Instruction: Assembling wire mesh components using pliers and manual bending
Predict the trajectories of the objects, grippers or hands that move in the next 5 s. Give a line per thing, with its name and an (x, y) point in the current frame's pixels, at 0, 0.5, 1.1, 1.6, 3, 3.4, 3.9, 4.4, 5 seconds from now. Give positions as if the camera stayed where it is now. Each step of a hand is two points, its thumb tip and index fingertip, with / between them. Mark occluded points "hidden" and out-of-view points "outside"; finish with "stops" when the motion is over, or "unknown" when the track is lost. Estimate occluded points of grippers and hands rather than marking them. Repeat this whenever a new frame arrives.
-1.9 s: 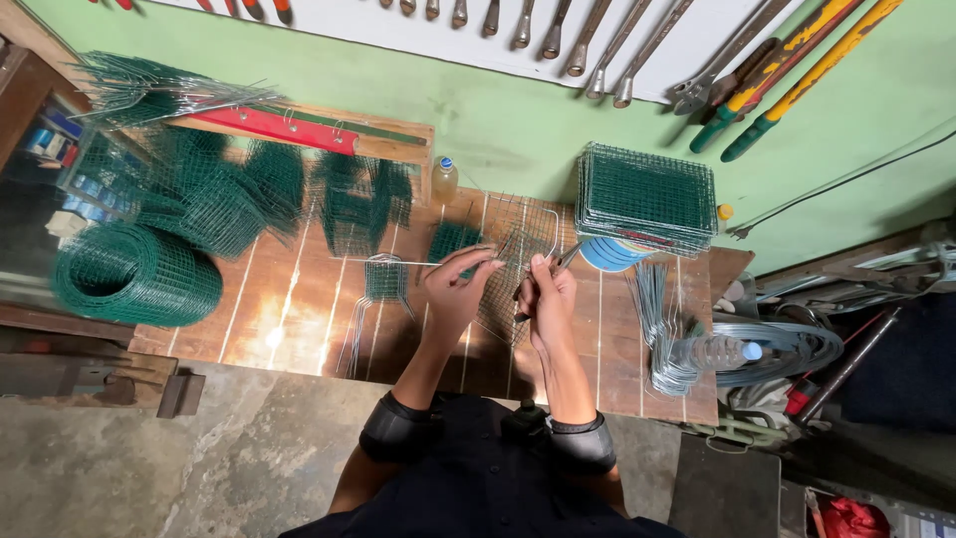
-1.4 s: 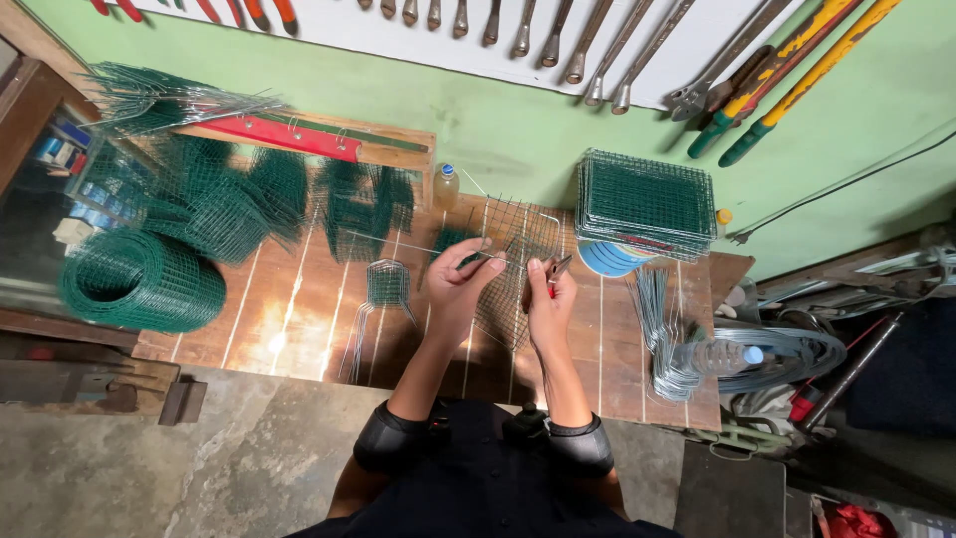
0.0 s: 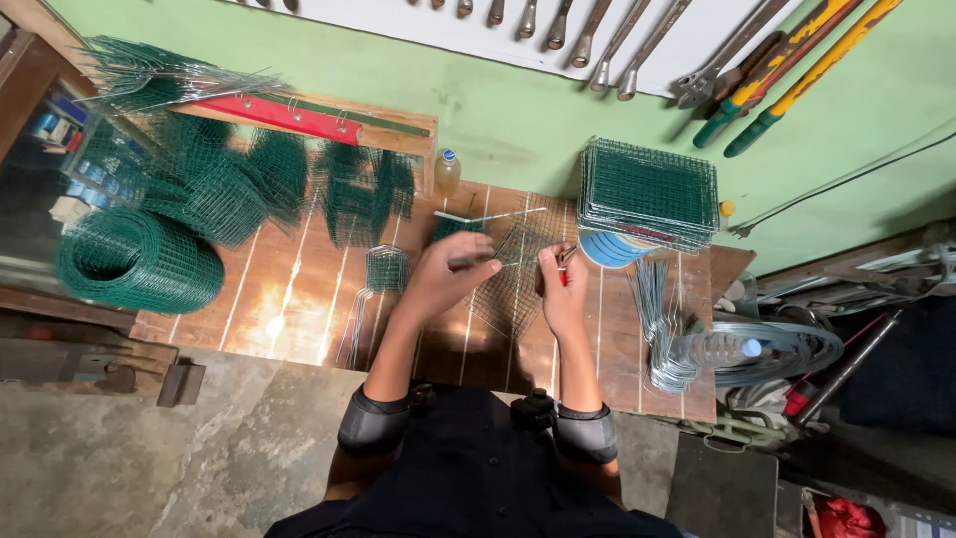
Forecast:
red-handled pliers: (563, 267) (557, 268) (556, 250) (519, 269) (525, 271) (525, 265) (528, 272) (537, 273) (540, 280)
bent wire frame with mesh piece: (503, 242) (498, 247) (491, 242) (490, 237) (503, 241) (505, 236) (508, 239) (507, 262) (505, 271)
left hand: (495, 265)/(488, 243) (506, 276)/(512, 268) (499, 269)/(504, 249) (495, 260)/(501, 242) (508, 266)/(509, 251) (509, 263)/(510, 247) (509, 270)/(511, 252) (506, 272)/(510, 253) (508, 283)/(518, 254)
right hand: (544, 252)/(545, 261) (539, 254)/(540, 264) (543, 249)/(533, 252) (523, 276)/(522, 267) (525, 275)/(530, 280) (525, 271)/(533, 280) (526, 274)/(530, 273) (524, 281)/(530, 269) (524, 284)/(533, 272)

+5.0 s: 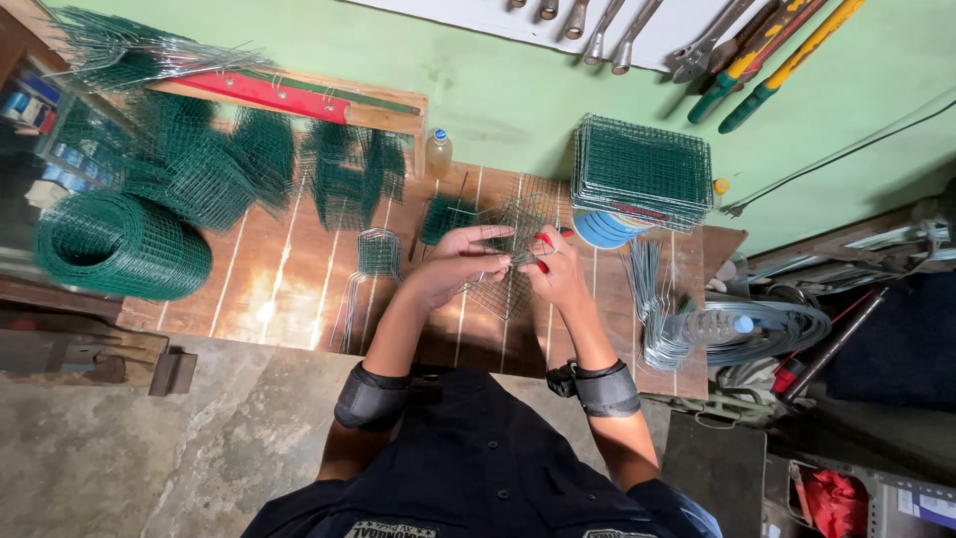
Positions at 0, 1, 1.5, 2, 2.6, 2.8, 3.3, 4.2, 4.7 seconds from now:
red-handled pliers: (535, 259) (518, 242) (515, 245) (516, 242) (518, 248) (521, 249) (524, 247) (531, 258) (540, 262)
bent wire frame with mesh piece: (500, 250) (485, 230) (481, 233) (488, 233) (486, 228) (489, 228) (488, 234) (493, 228) (493, 220)
left hand: (503, 261)/(513, 233) (498, 233)/(487, 237) (496, 237)/(484, 237) (497, 232)/(488, 236) (498, 243)/(502, 236) (502, 245)/(505, 238) (504, 242)/(492, 244) (507, 258)/(507, 254) (503, 244)/(490, 224)

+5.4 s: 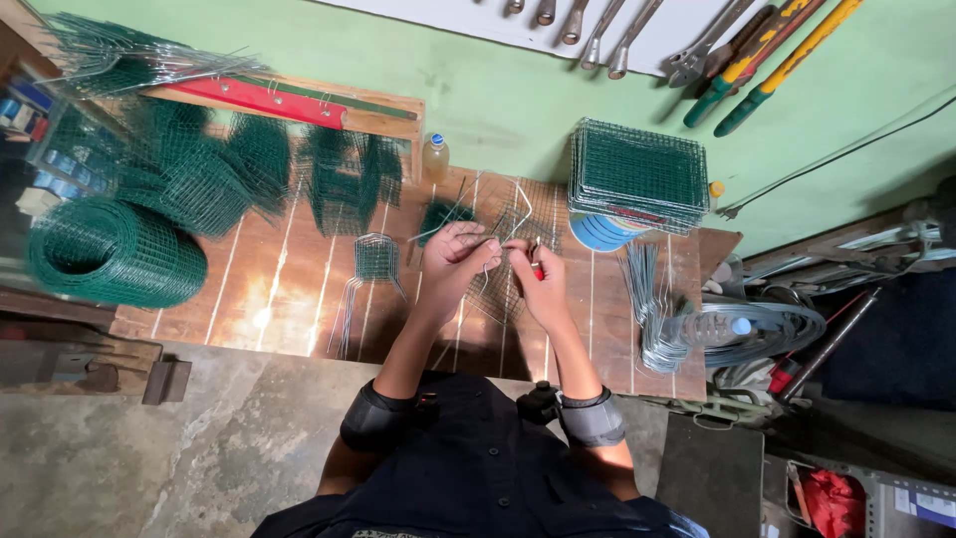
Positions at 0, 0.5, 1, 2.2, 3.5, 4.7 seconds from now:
red-handled pliers: (536, 263) (510, 254) (509, 258) (514, 276) (533, 264) (525, 251)
bent wire frame with mesh piece: (490, 224) (484, 221) (486, 225) (489, 234) (503, 237) (485, 205)
left hand: (490, 244)/(483, 229) (491, 250)/(481, 224) (486, 253)/(480, 222) (483, 263)/(482, 236) (485, 298)/(495, 276) (474, 228)/(455, 203)
right hand: (515, 254)/(517, 268) (508, 256)/(512, 262) (504, 261)/(511, 265) (501, 275)/(508, 279) (514, 258)/(531, 275) (509, 234)/(501, 234)

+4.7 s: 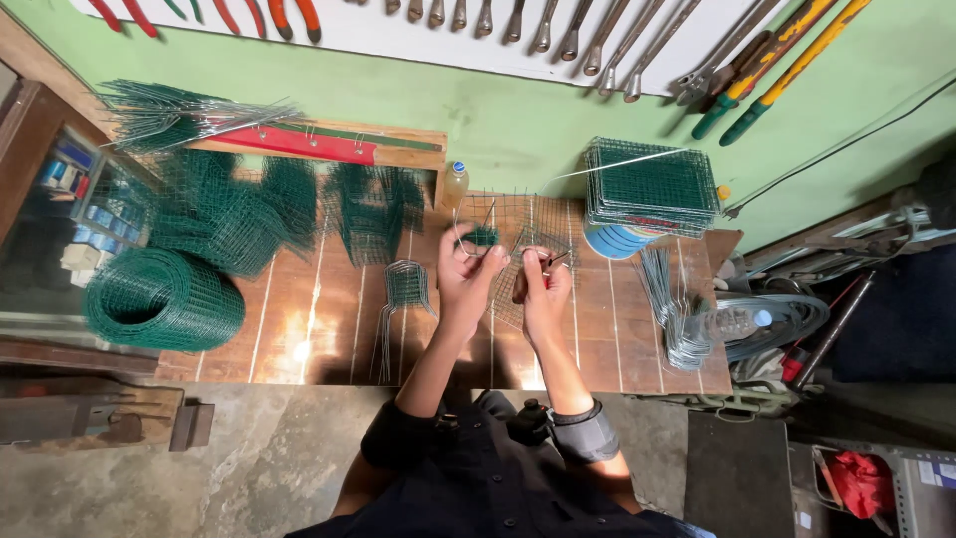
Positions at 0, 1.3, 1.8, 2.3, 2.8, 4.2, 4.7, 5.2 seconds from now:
red-handled pliers: (547, 269) (543, 281) (542, 280) (555, 282) (512, 274) stops
bent wire frame with mesh piece: (505, 227) (508, 234) (509, 236) (511, 237) (486, 236) (493, 245) stops
left hand: (496, 251)/(476, 227) (504, 263)/(503, 232) (503, 265)/(502, 234) (505, 276)/(507, 245) (490, 266)/(484, 239) (494, 268)/(489, 249) stops
right hand: (530, 254)/(522, 254) (520, 271)/(520, 266) (515, 272)/(518, 271) (519, 270)/(542, 271) (518, 280)/(505, 282) (507, 276)/(506, 289) stops

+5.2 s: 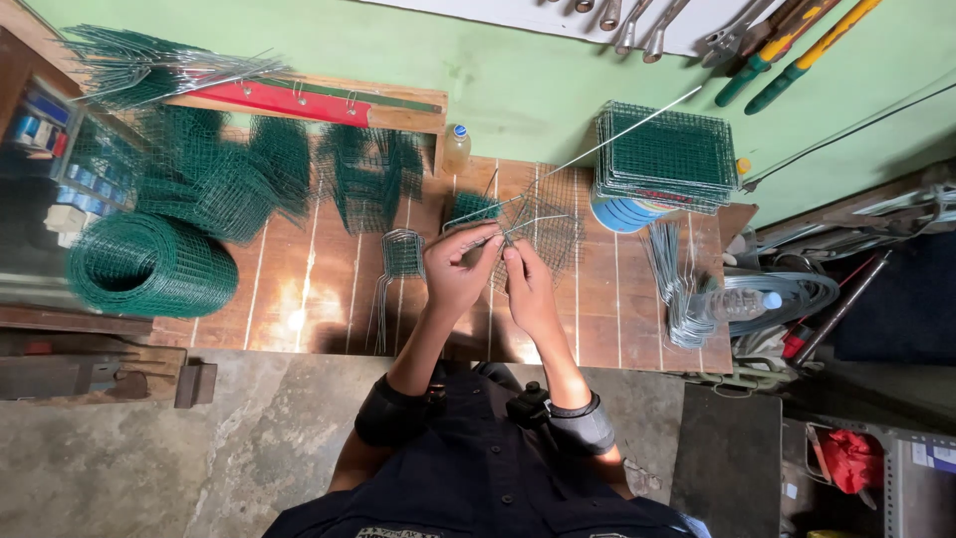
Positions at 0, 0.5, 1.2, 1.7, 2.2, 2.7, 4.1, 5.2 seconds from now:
red-handled pliers: (508, 244) (517, 250) (517, 250) (529, 256) (536, 253) (507, 246) stops
bent wire frame with mesh piece: (496, 217) (497, 212) (497, 213) (500, 222) (506, 237) (488, 214) stops
left hand: (497, 238)/(493, 222) (502, 248)/(495, 219) (498, 250)/(494, 218) (499, 256)/(501, 221) (500, 264)/(506, 231) (492, 236)/(486, 227) (498, 246)/(492, 221) (499, 249)/(493, 219)
right hand: (509, 250)/(504, 262) (514, 254)/(516, 257) (511, 252)/(511, 248) (512, 260)/(520, 249) (508, 267)/(522, 251) (507, 253)/(508, 263) (510, 252)/(513, 266) (513, 253)/(518, 269)

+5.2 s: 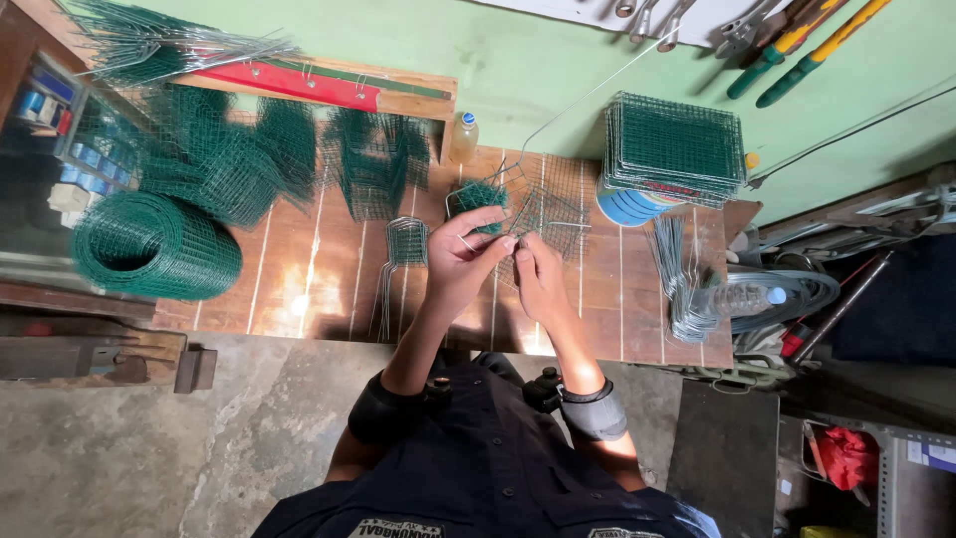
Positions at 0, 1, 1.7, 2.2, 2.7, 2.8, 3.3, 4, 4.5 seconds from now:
red-handled pliers: (520, 244) (531, 250) (549, 254) (569, 258) (584, 249) (578, 245) (542, 254) (550, 290) (550, 290)
bent wire frame with mesh piece: (497, 203) (505, 212) (523, 215) (532, 203) (533, 200) (527, 205) (472, 203) (507, 201) (560, 174)
left hand: (506, 242)/(501, 211) (509, 248)/(508, 218) (525, 252)/(526, 216) (538, 239)/(521, 191) (527, 232)/(494, 179) (522, 222)/(495, 178) (472, 221)/(437, 188) (490, 204)/(485, 181) (542, 199)/(553, 203)
right hand: (520, 246)/(524, 262) (530, 252)/(533, 256) (541, 257)/(548, 263) (547, 255)/(550, 247) (556, 233)/(552, 236) (554, 236)/(545, 233) (535, 266)/(540, 249) (541, 231)/(532, 212) (594, 182)/(605, 145)

